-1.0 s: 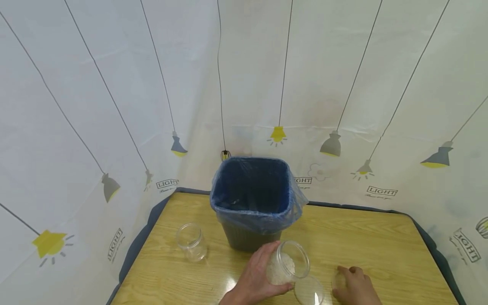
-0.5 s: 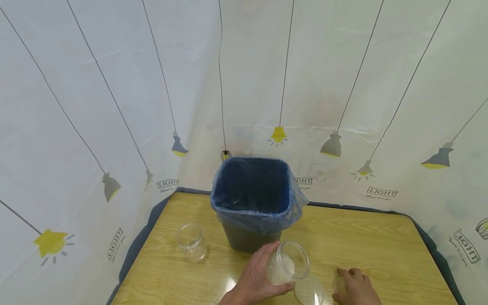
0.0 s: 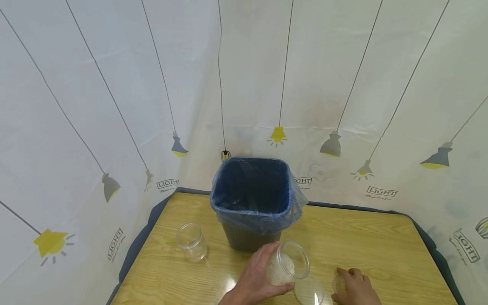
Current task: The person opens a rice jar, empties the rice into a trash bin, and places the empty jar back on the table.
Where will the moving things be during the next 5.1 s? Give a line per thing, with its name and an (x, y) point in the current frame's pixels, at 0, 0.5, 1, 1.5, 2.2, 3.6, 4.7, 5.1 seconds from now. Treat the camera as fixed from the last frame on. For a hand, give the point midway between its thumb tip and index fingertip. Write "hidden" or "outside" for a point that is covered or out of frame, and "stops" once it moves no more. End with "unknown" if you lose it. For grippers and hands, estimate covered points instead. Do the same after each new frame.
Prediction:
clear plastic rice jar: (287, 264) (287, 264) (286, 264) (283, 263) (266, 257) (198, 199) (216, 175) (220, 177)
left hand: (286, 259) (286, 259) (285, 259) (282, 257) (265, 251) (203, 196) (217, 175) (221, 177)
right hand: (330, 276) (330, 277) (329, 273) (326, 251) (301, 207) (286, 193) stops

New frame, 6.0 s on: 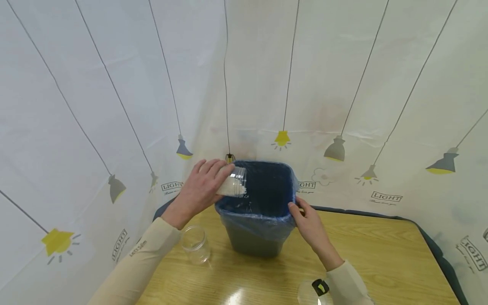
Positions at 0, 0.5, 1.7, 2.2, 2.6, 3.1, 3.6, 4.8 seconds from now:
clear plastic rice jar: (229, 181) (229, 183) hidden (232, 183) (232, 183) (235, 185) (237, 185) (240, 188)

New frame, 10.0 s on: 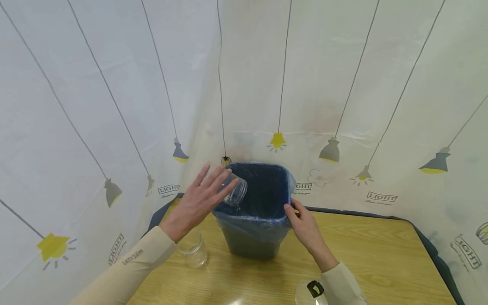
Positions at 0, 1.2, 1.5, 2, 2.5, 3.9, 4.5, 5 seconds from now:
clear plastic rice jar: (230, 186) (225, 185) (223, 186) (220, 192) (209, 205) (218, 258) (237, 270) (241, 273)
left hand: (225, 187) (220, 182) (222, 186) (218, 191) (209, 203) (221, 251) (239, 263) (243, 267)

